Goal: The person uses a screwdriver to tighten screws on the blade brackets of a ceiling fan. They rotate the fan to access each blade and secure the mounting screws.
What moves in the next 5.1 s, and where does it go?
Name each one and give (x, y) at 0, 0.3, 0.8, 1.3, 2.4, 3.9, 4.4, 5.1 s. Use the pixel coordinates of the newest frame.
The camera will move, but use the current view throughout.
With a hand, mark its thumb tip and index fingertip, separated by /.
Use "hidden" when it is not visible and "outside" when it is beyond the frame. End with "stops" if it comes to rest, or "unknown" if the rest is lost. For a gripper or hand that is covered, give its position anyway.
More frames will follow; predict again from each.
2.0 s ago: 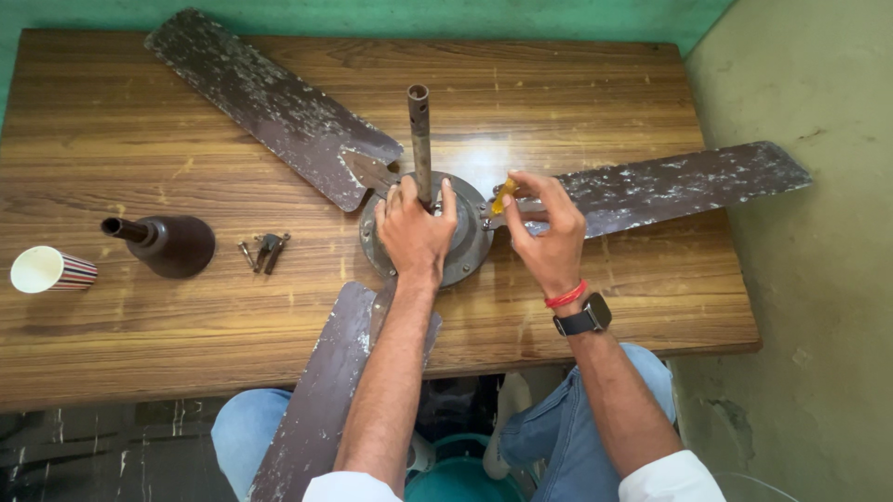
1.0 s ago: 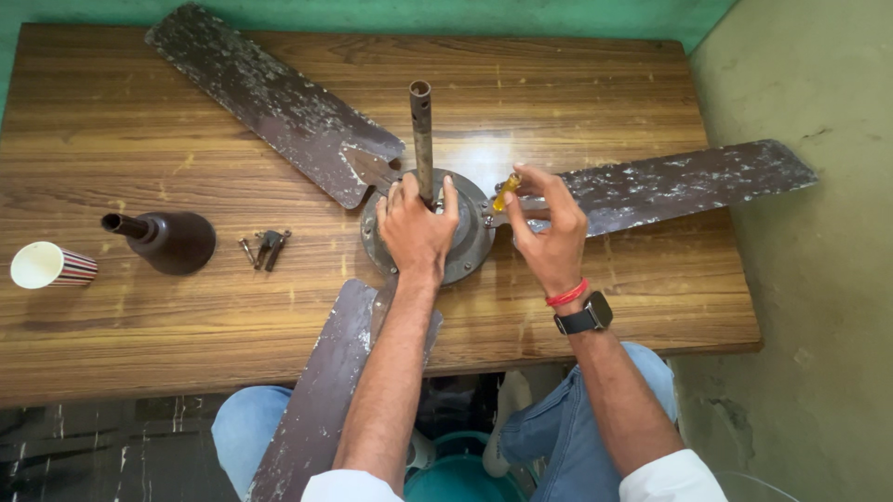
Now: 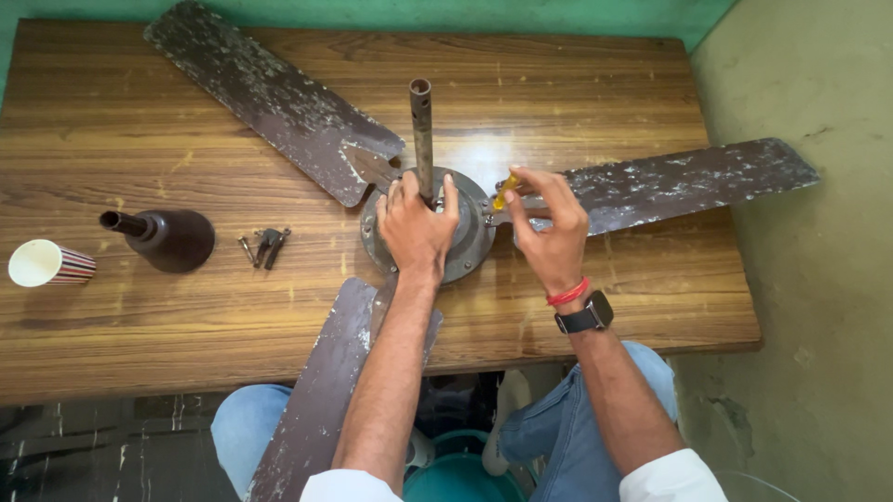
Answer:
yellow-handled screwdriver: (501, 198) (499, 199) (502, 198) (502, 198) (502, 196) (503, 195) (499, 199) (527, 199)
right hand: (509, 193)/(513, 166) (505, 195)/(511, 168) (508, 192)/(515, 165) (509, 193)/(514, 166) (507, 192)/(514, 164) (512, 192)/(517, 163) (511, 189)/(514, 168) (544, 181)/(544, 156)

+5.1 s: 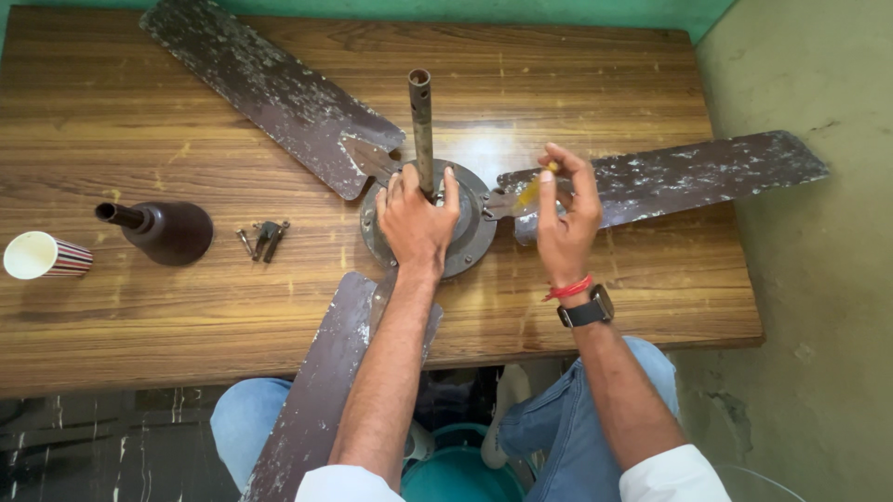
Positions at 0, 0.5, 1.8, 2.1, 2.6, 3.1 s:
yellow-handled screwdriver: (529, 194) hidden (499, 284) (493, 276) (498, 278) (502, 275)
small metal screw: (488, 215) (489, 211) hidden hidden (480, 291) (482, 282)
left hand: (446, 170)/(428, 187) (448, 170)/(425, 185) (443, 171)/(416, 178) (443, 169)/(416, 177) (442, 165)/(414, 168) (442, 159)/(416, 164)
right hand: (546, 176)/(547, 150) (498, 212)/(488, 195) (497, 300)/(486, 294) (483, 290)/(482, 280) (488, 290)/(481, 280) (487, 289)/(483, 271)

